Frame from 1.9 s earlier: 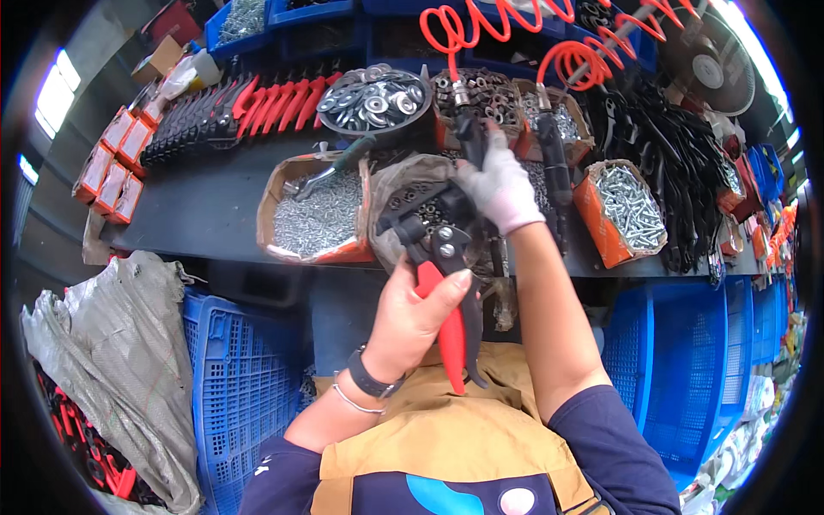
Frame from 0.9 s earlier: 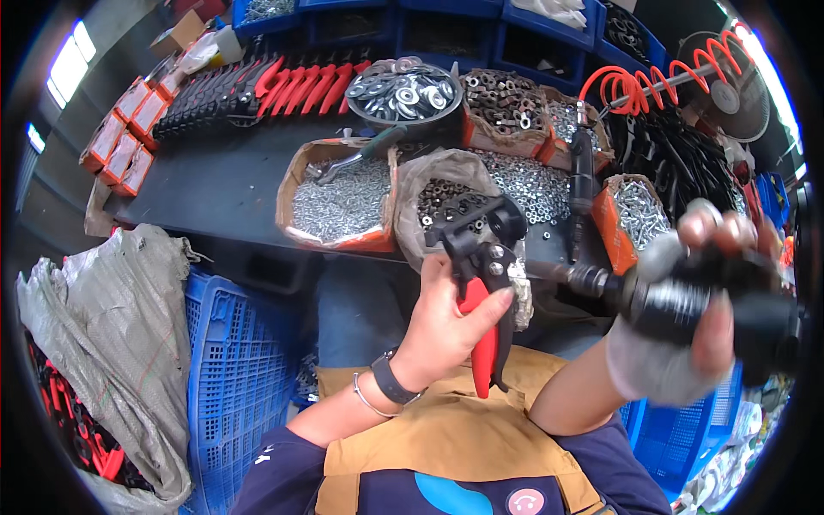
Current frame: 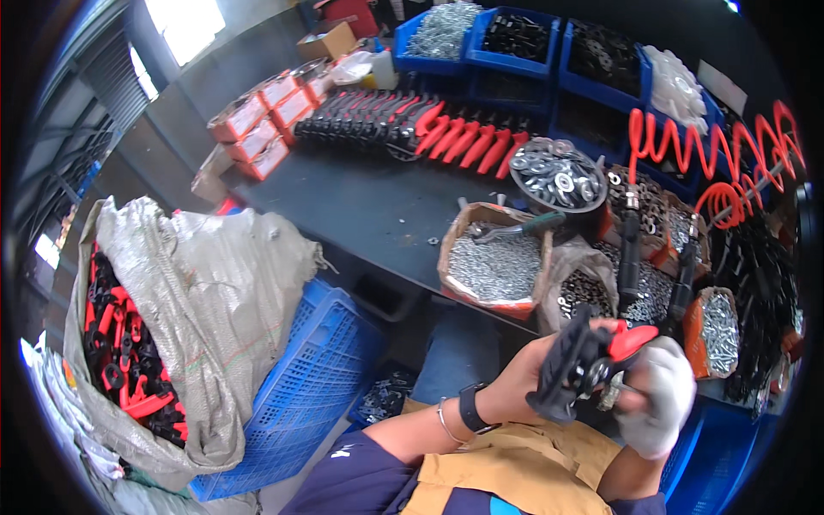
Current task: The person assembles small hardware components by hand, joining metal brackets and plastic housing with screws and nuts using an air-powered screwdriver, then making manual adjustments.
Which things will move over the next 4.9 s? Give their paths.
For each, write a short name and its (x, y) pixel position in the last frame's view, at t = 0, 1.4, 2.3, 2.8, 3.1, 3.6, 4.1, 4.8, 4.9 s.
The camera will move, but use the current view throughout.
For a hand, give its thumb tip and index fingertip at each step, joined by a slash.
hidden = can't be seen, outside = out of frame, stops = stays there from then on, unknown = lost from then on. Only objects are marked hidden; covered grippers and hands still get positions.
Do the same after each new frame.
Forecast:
black housing with red handle: hidden hidden hidden hidden hidden (440, 182) (493, 243) stops
black curved metal lever: hidden hidden hidden hidden hidden hidden (551, 261) (576, 339) (582, 336)
left hand: (591, 385)/(609, 322) (384, 226)/(359, 202) (287, 328)/(261, 312) (130, 238)/(130, 217) (173, 160)/(169, 140) (433, 244)/(459, 194) (556, 230)/(515, 173) (580, 306)/(576, 269) (587, 302)/(583, 266)
right hand: (604, 396)/(636, 392) (586, 377)/(599, 383) (588, 372)/(593, 373) (561, 383)/(578, 393) (730, 312)/(724, 318) (751, 286)/(750, 284) (602, 302)/(600, 293) (602, 285)/(602, 277) (604, 280)/(601, 278)

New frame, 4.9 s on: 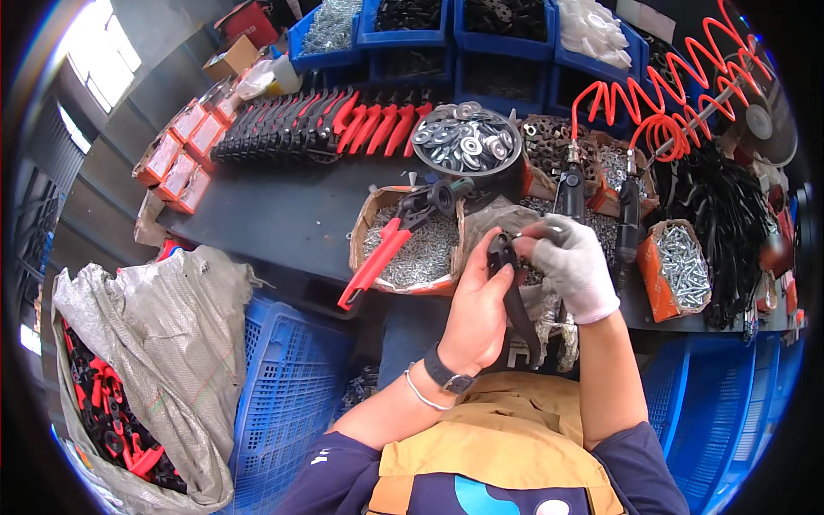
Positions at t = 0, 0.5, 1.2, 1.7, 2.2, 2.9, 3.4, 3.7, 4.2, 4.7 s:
black housing with red handle: (399, 229) (399, 229) (399, 229) (399, 229) (399, 229) (548, 315) (588, 324) (610, 329) (611, 335) (617, 343)
black curved metal lever: (515, 303) (520, 244) (582, 291) (548, 294) (566, 305) (585, 367) (614, 373) (629, 381) (628, 385) (629, 394)
small silver metal pin: (518, 237) (536, 251) hidden hidden hidden hidden hidden hidden hidden hidden
left hand: (510, 267)/(500, 229) (483, 245)/(501, 216) (526, 271)/(528, 268) (539, 232)/(535, 225) (494, 219)/(482, 196) (575, 344)/(563, 303) (616, 342)/(608, 313) (635, 352)/(627, 321) (640, 356)/(635, 325) (639, 358)/(635, 331)
right hand: (524, 240)/(522, 238) (525, 255)/(537, 229) (588, 246)/(585, 229) (558, 247)/(548, 244) (577, 250)/(566, 253) (588, 316)/(576, 306) (688, 269)/(694, 271) (699, 269)/(703, 262) (639, 337)/(631, 326) (646, 349)/(633, 343)

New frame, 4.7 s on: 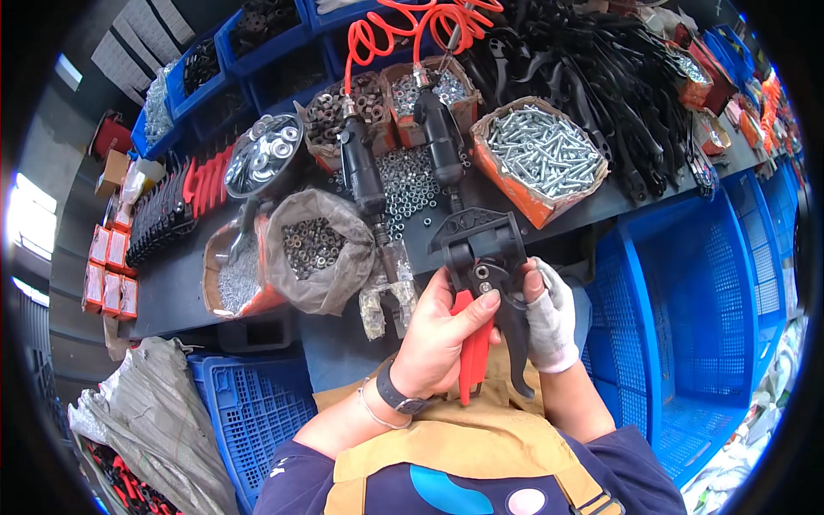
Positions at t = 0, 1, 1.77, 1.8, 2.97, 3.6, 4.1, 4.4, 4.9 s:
black air screwdriver with slim bit: (439, 138) (439, 138) (439, 138) (439, 138) (439, 138) (435, 112) (371, 347) (376, 410) (497, 238)
black housing with red handle: (476, 281) (469, 303) (354, 295) (350, 298) (370, 333) (308, 286) (366, 294) (375, 313) (360, 251)
black curved metal lever: (514, 337) (498, 352) (402, 385) (399, 391) (412, 391) (389, 320) (419, 350) (438, 365) (442, 302)
silver screw: hidden hidden (468, 240) (434, 274) hidden hidden hidden hidden hidden
left hand: (490, 295)/(481, 261) (461, 286)/(476, 282) (349, 296)/(395, 277) (343, 305)/(390, 281) (373, 328)/(402, 290) (344, 297)/(348, 264) (415, 311)/(404, 286) (431, 325)/(419, 291) (398, 223)/(422, 222)
right hand: (518, 274)/(505, 271) (556, 142)/(568, 131) (491, 233)/(500, 209) (454, 288)/(460, 259) (415, 331)/(411, 289) (431, 149)/(460, 95) (391, 402)/(415, 223) (387, 451)/(432, 327) (444, 227)/(503, 133)

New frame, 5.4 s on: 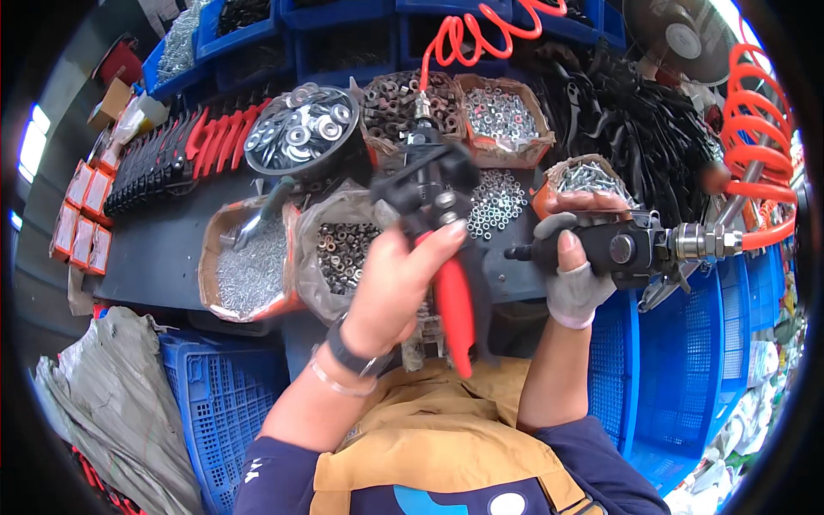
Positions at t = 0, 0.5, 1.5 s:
black air screwdriver with slim bit: (605, 250) (547, 212) (612, 465)
black housing with red handle: (435, 225) (416, 292) (453, 336)
black curved metal lever: (478, 294) (458, 356) (473, 400)
left hand: (455, 232)/(458, 218) (433, 306)/(430, 274) (476, 355)/(466, 326)
right hand: (564, 239)/(597, 191) (497, 233)/(515, 193) (559, 478)/(676, 407)

